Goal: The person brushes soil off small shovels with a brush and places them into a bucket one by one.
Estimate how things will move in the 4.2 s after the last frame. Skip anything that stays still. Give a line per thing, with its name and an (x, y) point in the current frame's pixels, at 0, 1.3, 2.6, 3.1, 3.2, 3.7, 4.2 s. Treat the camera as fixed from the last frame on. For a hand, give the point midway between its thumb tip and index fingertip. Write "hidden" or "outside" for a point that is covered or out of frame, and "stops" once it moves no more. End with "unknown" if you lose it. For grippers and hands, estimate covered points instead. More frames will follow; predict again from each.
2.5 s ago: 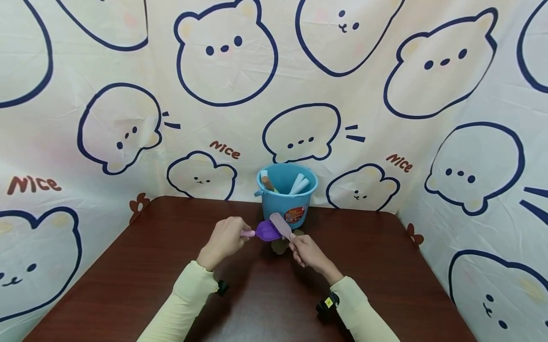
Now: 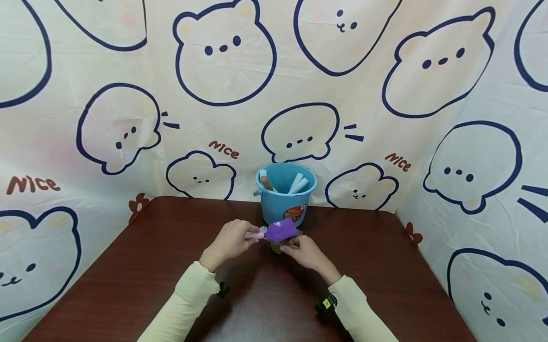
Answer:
purple toy shovel with pink handle: (277, 232) (272, 231) (266, 226) (270, 226) stops
pale pink cleaning brush: (278, 242) (285, 239) (293, 229) (290, 234) (288, 236) (275, 241) (283, 239)
right hand: (280, 251) (285, 247) (292, 240) (288, 243) (286, 244) (276, 250) (280, 247)

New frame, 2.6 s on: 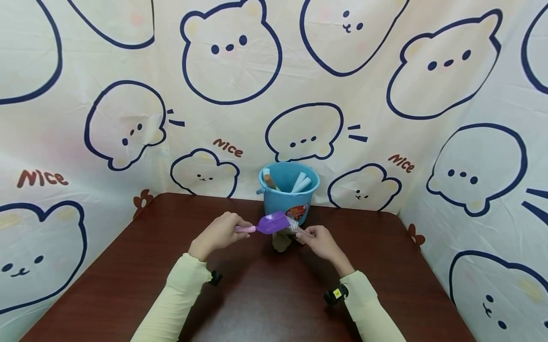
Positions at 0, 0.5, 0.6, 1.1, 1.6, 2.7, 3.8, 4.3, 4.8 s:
pale pink cleaning brush: (295, 228) (293, 233) (290, 235) (277, 240) (285, 238) (296, 229) (280, 240) (282, 240) (291, 235)
right hand: (295, 238) (290, 241) (288, 243) (279, 249) (283, 245) (293, 239) (280, 248) (280, 247) (287, 243)

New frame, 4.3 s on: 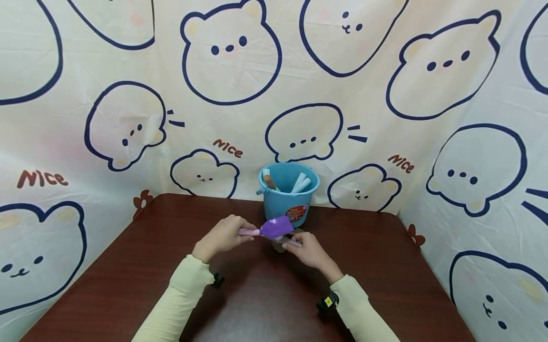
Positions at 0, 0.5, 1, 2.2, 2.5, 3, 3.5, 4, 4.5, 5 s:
purple toy shovel with pink handle: (271, 228) (271, 228) (268, 227) (276, 210) (281, 202) (287, 188) (288, 182) (288, 182) (285, 186) (284, 188)
pale pink cleaning brush: (282, 240) (290, 236) (295, 232) (316, 224) (318, 227) (326, 227) (325, 234) stops
left hand: (252, 236) (251, 236) (247, 235) (252, 220) (259, 212) (268, 198) (271, 191) (272, 186) (272, 183) (277, 181)
right hand: (280, 247) (287, 244) (292, 240) (319, 236) (322, 240) (327, 242) (326, 246) (324, 250) stops

